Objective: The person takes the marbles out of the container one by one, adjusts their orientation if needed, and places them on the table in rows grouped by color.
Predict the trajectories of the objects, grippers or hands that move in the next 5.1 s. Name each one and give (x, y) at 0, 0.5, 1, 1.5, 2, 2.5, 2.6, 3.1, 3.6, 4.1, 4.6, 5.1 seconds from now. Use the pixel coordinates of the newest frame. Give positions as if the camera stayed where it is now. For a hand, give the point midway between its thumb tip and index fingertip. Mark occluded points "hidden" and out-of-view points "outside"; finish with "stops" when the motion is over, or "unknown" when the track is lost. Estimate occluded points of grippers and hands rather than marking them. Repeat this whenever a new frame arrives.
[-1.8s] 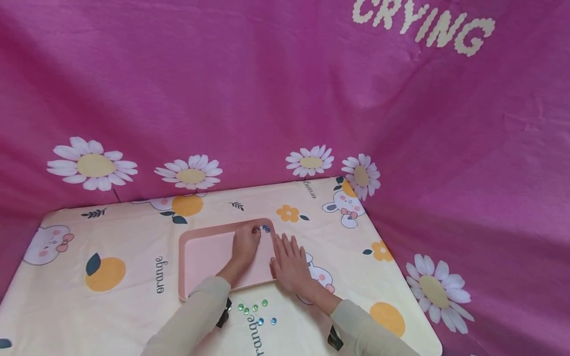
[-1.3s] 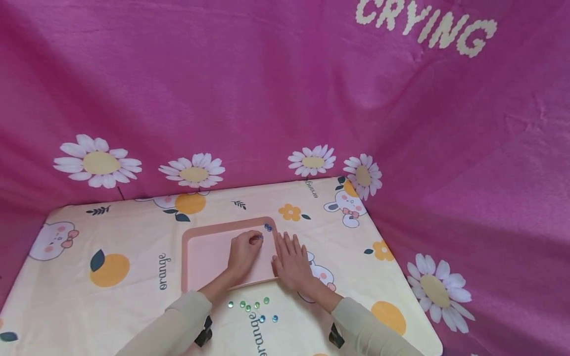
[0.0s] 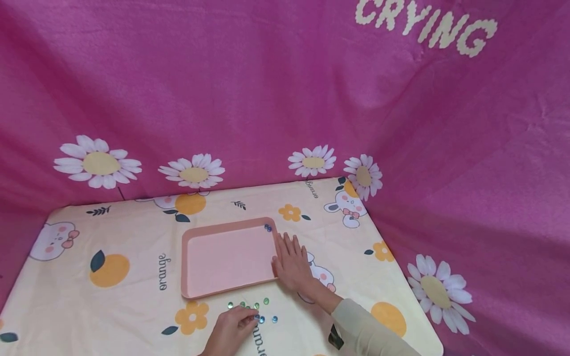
left hand: (265, 311) (262, 318) (262, 317) (262, 318) (263, 318) (263, 288) (265, 278) (268, 238) (273, 232) (274, 228) stops

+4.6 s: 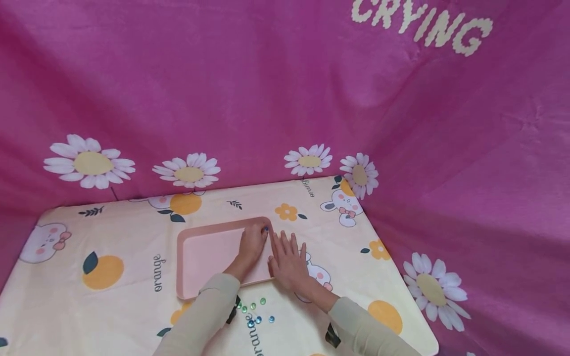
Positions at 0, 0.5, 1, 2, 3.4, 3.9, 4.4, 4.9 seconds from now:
blue glass marble: (265, 230) (265, 229) (266, 231) (250, 264) (238, 320) stops
left hand: (273, 226) (274, 227) (274, 229) (257, 259) (245, 314) stops

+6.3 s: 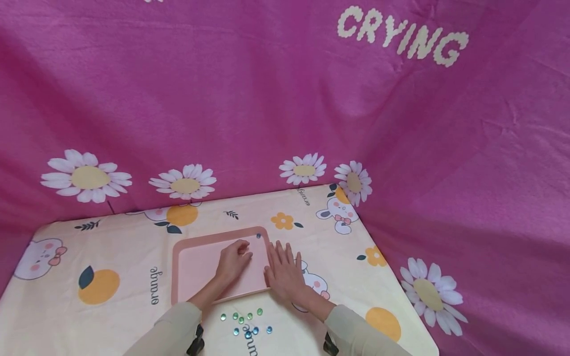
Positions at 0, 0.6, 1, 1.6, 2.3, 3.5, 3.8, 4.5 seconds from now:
blue glass marble: (258, 235) (258, 235) (258, 235) (259, 236) (251, 246) (226, 322) (225, 328) (222, 330)
left hand: (256, 245) (261, 233) (265, 231) (267, 234) (260, 244) (234, 316) (232, 322) (230, 325)

